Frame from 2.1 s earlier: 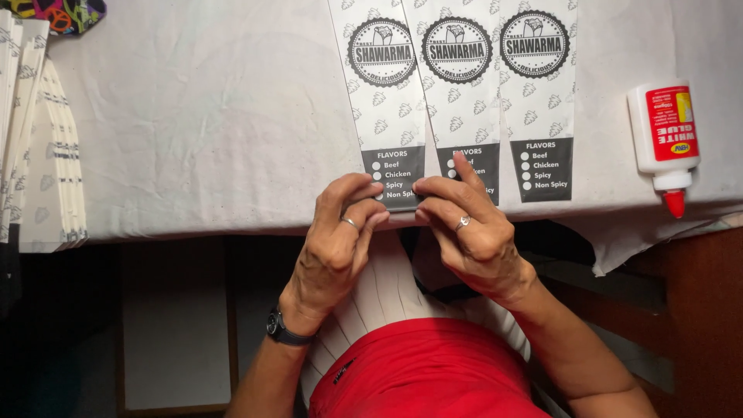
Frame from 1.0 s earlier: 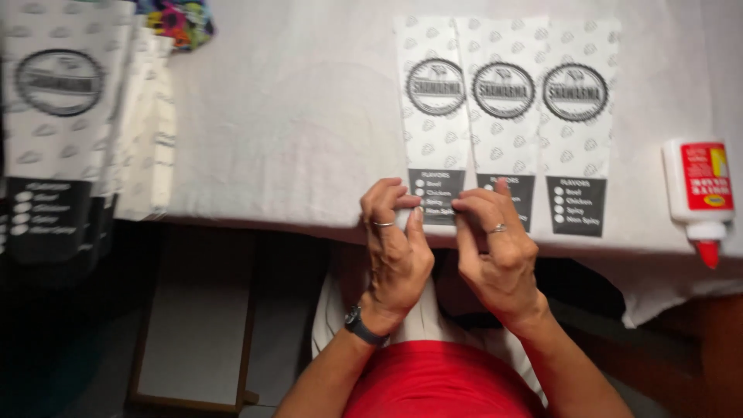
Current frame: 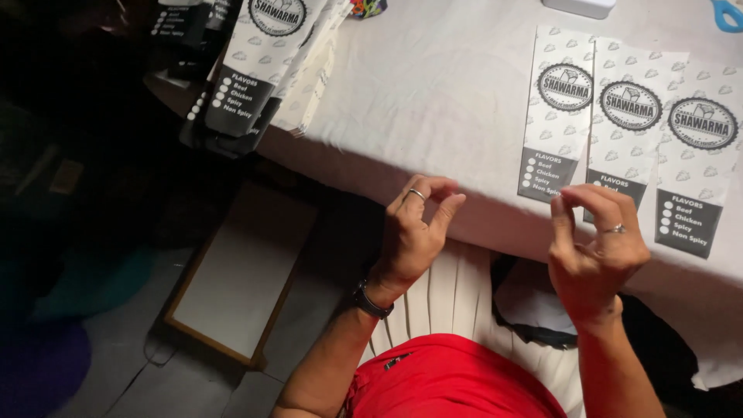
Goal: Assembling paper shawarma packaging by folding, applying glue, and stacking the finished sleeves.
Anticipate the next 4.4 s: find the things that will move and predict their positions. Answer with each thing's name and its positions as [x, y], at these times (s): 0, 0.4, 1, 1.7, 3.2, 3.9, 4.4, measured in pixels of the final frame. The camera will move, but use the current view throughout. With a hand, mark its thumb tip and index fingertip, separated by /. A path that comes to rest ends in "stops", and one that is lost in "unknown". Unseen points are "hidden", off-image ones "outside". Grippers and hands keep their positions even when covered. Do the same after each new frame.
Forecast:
thick stack of shawarma sleeves: [186, 21] [186, 21] [186, 21] outside outside outside outside
left hand: [460, 196]/[453, 186] [445, 178]/[446, 150] [161, 65]/[157, 52] outside outside [471, 52]/outside [499, 70]/outside
right hand: [562, 193]/[567, 192] [449, 173]/[463, 159] [352, 110]/[334, 79] outside outside [440, 89]/outside [455, 122]/[535, 8]

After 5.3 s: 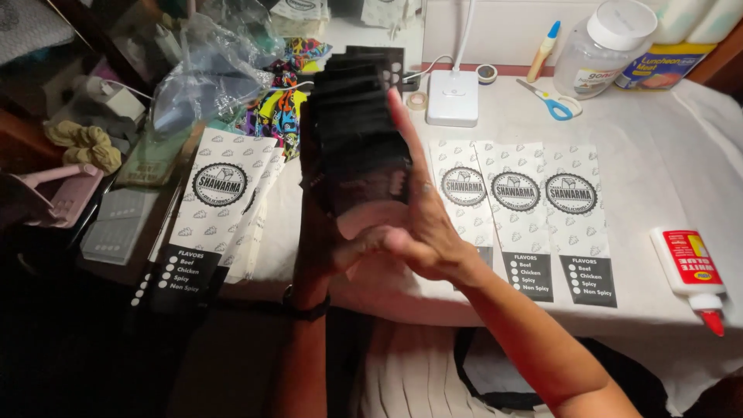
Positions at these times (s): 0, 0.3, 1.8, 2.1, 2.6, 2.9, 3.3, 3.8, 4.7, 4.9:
thick stack of shawarma sleeves: [362, 157] [364, 170] [369, 136] [365, 145] [349, 159] [361, 166] [385, 192] [358, 214] [420, 193] [413, 196]
left hand: [358, 210]/[344, 151] [309, 166]/[321, 128] [297, 90]/[300, 81] [340, 140]/[328, 97] [395, 199]/[319, 128] [386, 203]/[334, 148] [318, 213]/[339, 190] [357, 224]/[366, 206] [413, 209]/[371, 188] [413, 222]/[370, 183]
right hand: [385, 234]/[400, 111] [418, 149]/[402, 127] [384, 234]/[412, 100] [382, 180]/[410, 118] [368, 229]/[414, 122] [370, 213]/[391, 159] [476, 210]/[521, 173] [427, 246]/[410, 181] [422, 219]/[427, 213] [511, 210]/[521, 204]

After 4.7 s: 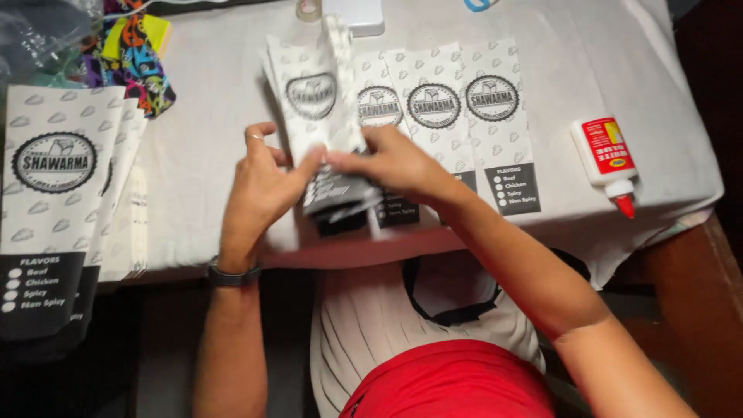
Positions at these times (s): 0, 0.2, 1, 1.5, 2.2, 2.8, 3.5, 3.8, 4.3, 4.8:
thick stack of shawarma sleeves: [319, 125] [313, 130] [305, 129] [305, 129] [305, 129] [290, 133] [303, 158] [322, 141] [314, 137] [327, 127]
single shawarma paper sleeve: [384, 131] [384, 131] [377, 137] [383, 132] [373, 137] [440, 98] [292, 87] [281, 131] [289, 123] hidden
single shawarma paper sleeve: [439, 132] [439, 132] [421, 131] [463, 122] [409, 125] [494, 95] [360, 67] [335, 125] [340, 115] [341, 114]
single shawarma paper sleeve: [499, 127] [499, 127] [464, 132] [426, 124] hidden hidden hidden hidden hidden hidden
left hand: [315, 146]/[263, 129] [320, 162]/[257, 123] [408, 206]/[403, 174] [404, 202]/[402, 175] [409, 209]/[396, 171] [249, 177]/[242, 166] [259, 170]/[251, 155] [284, 117]/[263, 130] [269, 92]/[290, 133] [315, 130]/[300, 130]
right hand: [324, 156]/[335, 148] [426, 127]/[439, 118] [438, 167]/[496, 110] [456, 168]/[493, 106] [400, 170]/[426, 111] [480, 105]/[511, 58] [339, 144]/[354, 82] [335, 146]/[373, 97] [328, 112]/[365, 103] [330, 121]/[366, 119]

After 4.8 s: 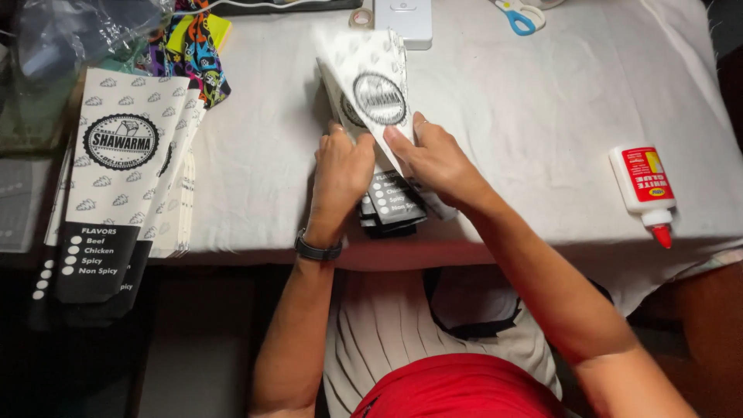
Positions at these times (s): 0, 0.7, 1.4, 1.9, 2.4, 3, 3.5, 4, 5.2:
thick stack of shawarma sleeves: [371, 134] [398, 102] [393, 111] [460, 153] [458, 141] [459, 149] [523, 41] [533, 94] [539, 99]
left hand: [363, 135]/[345, 134] [409, 153]/[418, 150] [426, 160]/[436, 144] [349, 196]/[311, 132] [474, 203]/[487, 89] [477, 197]/[481, 108] [465, 96]/[491, 48] [538, 162]/[497, 41] [548, 179]/[493, 42]
right hand: [380, 128]/[409, 129] [427, 143]/[441, 91] [456, 193]/[495, 57] [531, 177]/[507, 130] [495, 206]/[508, 94] [487, 221]/[530, 88] [623, 163]/[663, 141] [491, 167]/[561, 74] [494, 181]/[505, 127]

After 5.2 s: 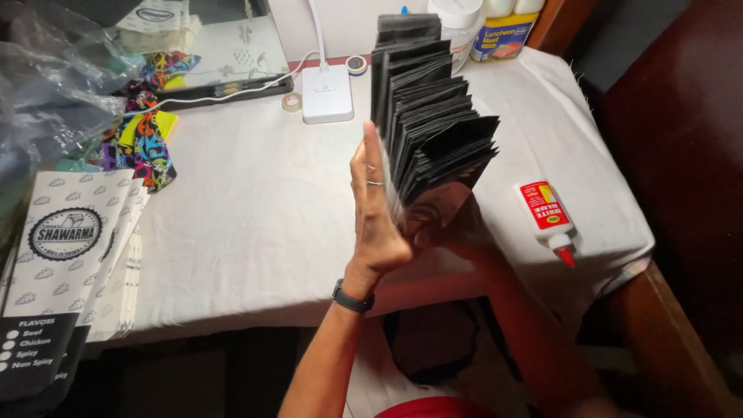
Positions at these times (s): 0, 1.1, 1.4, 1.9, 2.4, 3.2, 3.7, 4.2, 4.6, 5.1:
left hand: [436, 224]/[361, 125] [434, 206]/[361, 127] [437, 210]/[358, 127] [434, 210]/[348, 128] [436, 217]/[358, 134] [436, 221]/[352, 138] [429, 224]/[361, 142] [408, 233]/[362, 143] [428, 228]/[358, 140] [408, 227]/[362, 142]
right hand: [413, 227]/[419, 179] [456, 92]/[474, 98] [463, 113]/[441, 99] [472, 190]/[434, 82] [426, 55]/[439, 59] [430, 53]/[397, 39] unknown

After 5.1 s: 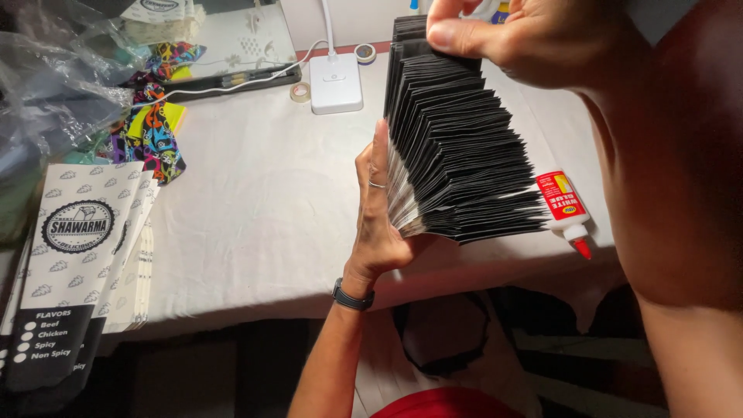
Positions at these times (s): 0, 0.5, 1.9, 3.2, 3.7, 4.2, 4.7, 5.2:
thick stack of shawarma sleeves: [453, 157] [455, 158] [434, 136] [428, 198] [427, 216] [444, 222] [432, 227] [433, 227]
left hand: [421, 217]/[376, 129] [416, 222]/[373, 128] [435, 185]/[383, 112] [420, 222]/[409, 193] [421, 231]/[411, 211] [469, 245]/[438, 218] [439, 236]/[424, 214] [441, 235]/[430, 212]
right hand: [431, 29]/[436, 28] [466, 92]/[398, 20] [442, 171]/[447, 142] [429, 215]/[440, 207] [431, 214]/[447, 218] [447, 226]/[443, 205] [441, 220]/[438, 210] [438, 220]/[436, 209]

